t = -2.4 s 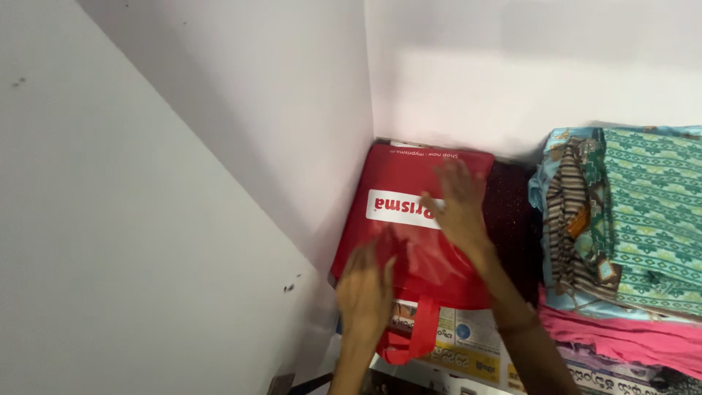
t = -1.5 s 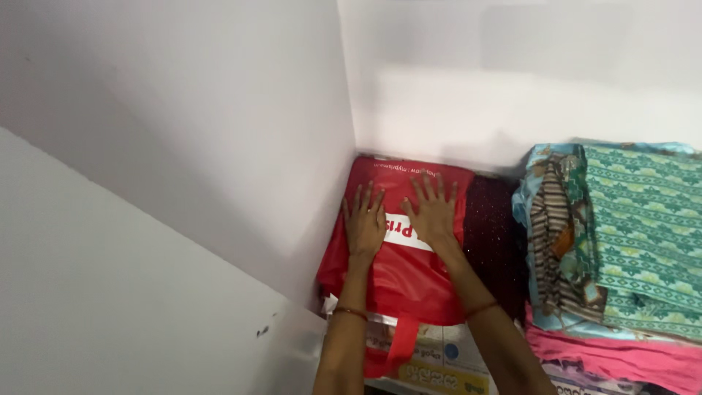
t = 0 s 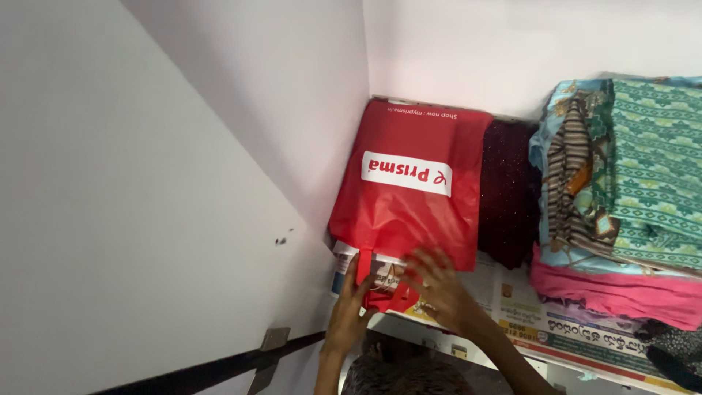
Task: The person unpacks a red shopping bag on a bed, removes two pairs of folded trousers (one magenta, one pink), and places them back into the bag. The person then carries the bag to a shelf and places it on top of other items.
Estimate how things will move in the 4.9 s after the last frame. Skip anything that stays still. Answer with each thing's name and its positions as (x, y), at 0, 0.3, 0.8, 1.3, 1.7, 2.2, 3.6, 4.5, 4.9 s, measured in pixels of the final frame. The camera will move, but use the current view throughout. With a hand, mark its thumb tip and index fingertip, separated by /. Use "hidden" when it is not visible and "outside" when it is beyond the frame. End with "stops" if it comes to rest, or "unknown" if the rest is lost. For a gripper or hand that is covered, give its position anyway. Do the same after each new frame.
red Prisma shopping bag: (410, 184) (414, 181) (414, 180) (411, 175) (399, 175) (401, 177) (401, 163) hidden hidden
left hand: (376, 310)/(376, 272) (374, 288)/(376, 265) (366, 269)/(365, 255) (389, 237)/(375, 229) (402, 155)/(395, 135) (388, 160)/(371, 138) (380, 160)/(364, 138) outside outside
right hand: (418, 308)/(398, 275) (414, 279)/(399, 275) (417, 289)/(393, 273) (415, 158)/(423, 136) (407, 148)/(426, 124) (433, 128)/(454, 112) (468, 307)/(485, 288) outside outside

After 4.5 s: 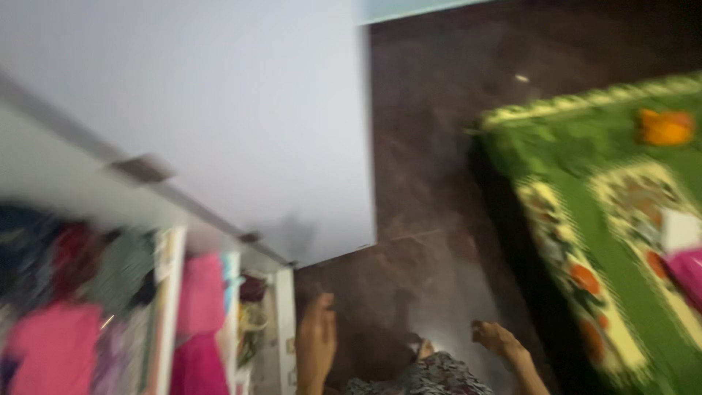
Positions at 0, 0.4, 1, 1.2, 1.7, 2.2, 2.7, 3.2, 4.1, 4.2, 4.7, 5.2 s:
pink MemSaheb plastic bag: (688, 274) (688, 274) (688, 274) (688, 274) (688, 274) (688, 274) outside outside outside outside outside outside
left hand: (329, 314)/(325, 297) (442, 278)/(449, 271) (482, 220)/(488, 218) (498, 217)/(503, 214) (572, 193)/(577, 187) outside outside outside (677, 185)/(683, 195) (688, 185)/(698, 198) outside outside
right hand: (470, 333)/(467, 326) (502, 347)/(500, 345) (538, 303)/(530, 311) (574, 291)/(565, 300) (662, 279)/(658, 284) (658, 277)/(651, 276) outside outside (700, 246)/(690, 246) (690, 251)/(675, 252) outside outside

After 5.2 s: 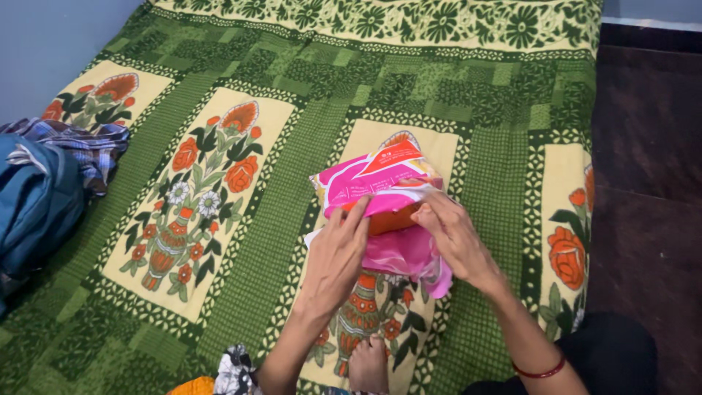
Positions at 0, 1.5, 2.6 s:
pink MemSaheb plastic bag: (384, 203) (407, 264) (410, 258)
left hand: (357, 239)/(364, 207) (454, 390)/(484, 380) (413, 307)/(417, 277)
right hand: (422, 211)/(413, 195) (457, 283)/(441, 270) (445, 264)/(444, 245)

